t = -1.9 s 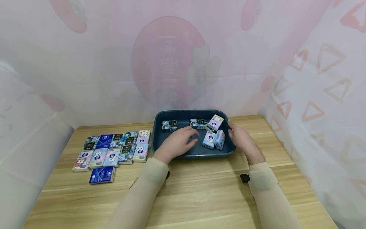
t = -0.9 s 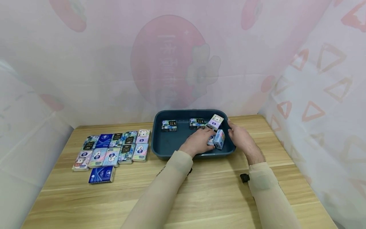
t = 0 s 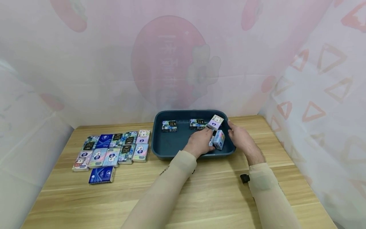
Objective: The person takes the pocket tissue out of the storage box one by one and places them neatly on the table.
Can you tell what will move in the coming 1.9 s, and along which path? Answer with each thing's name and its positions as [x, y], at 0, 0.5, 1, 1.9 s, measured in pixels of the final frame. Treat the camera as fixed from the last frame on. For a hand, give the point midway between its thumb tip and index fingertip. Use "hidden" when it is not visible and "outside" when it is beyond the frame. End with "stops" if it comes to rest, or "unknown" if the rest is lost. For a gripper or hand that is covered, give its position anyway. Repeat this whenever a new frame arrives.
light blue cartoon tissue pack: [210, 139] [205, 141] [195, 142] [175, 137]
left hand: [208, 141] [201, 141] [191, 141] [173, 135]

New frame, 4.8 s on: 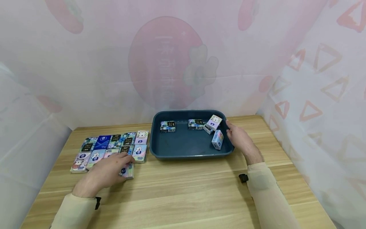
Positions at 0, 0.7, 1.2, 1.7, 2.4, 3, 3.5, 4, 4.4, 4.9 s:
dark floral tissue pack: [168, 127] [168, 127] [168, 127] [168, 127] [170, 126] [171, 131] [171, 138] [169, 138] [161, 140] [152, 145]
left hand: [129, 172] [145, 148] [158, 136] [167, 128] [169, 127] [169, 131] [171, 139] [170, 139] [161, 140] [152, 145]

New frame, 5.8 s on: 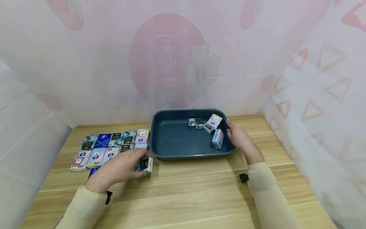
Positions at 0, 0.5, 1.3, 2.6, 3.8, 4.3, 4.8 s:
left hand: [145, 165] [146, 166] [145, 165] [185, 144] [214, 133] [216, 132] [212, 133]

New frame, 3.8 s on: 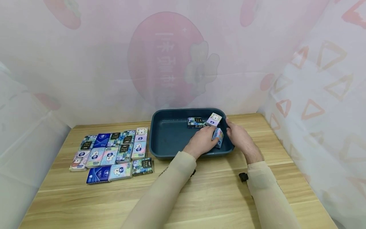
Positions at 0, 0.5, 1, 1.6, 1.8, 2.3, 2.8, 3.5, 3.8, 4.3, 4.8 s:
blue and pink pastel tissue pack: [218, 138] [218, 138] [213, 137] [194, 135] [187, 136] [171, 139] [155, 145] [144, 168] [143, 177] [144, 180] [144, 180]
left hand: [213, 132] [215, 131] [212, 132] [194, 133] [187, 134] [170, 136] [154, 142] [145, 171] [144, 179] [146, 184] [148, 183]

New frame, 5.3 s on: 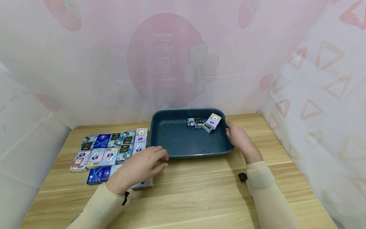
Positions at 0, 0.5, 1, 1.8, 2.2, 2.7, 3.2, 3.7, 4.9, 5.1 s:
lilac and white tissue pack: [213, 121] [213, 121] [213, 121] [213, 121] [213, 120] [213, 121] [212, 124] [212, 125] [202, 129] [200, 132]
left hand: [163, 164] [180, 152] [192, 140] [213, 130] [214, 127] [211, 127] [210, 126] [209, 127] [199, 131] [197, 135]

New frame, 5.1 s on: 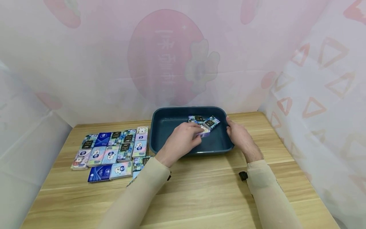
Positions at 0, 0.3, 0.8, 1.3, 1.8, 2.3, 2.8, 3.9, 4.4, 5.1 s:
lilac and white tissue pack: [201, 131] [197, 137] [190, 149] [184, 161] [176, 172] [168, 174] [166, 174] [167, 176] [167, 176] hidden
left hand: [197, 133] [193, 139] [185, 152] [178, 167] [172, 176] [163, 179] [160, 179] [189, 149] [199, 134] [201, 124]

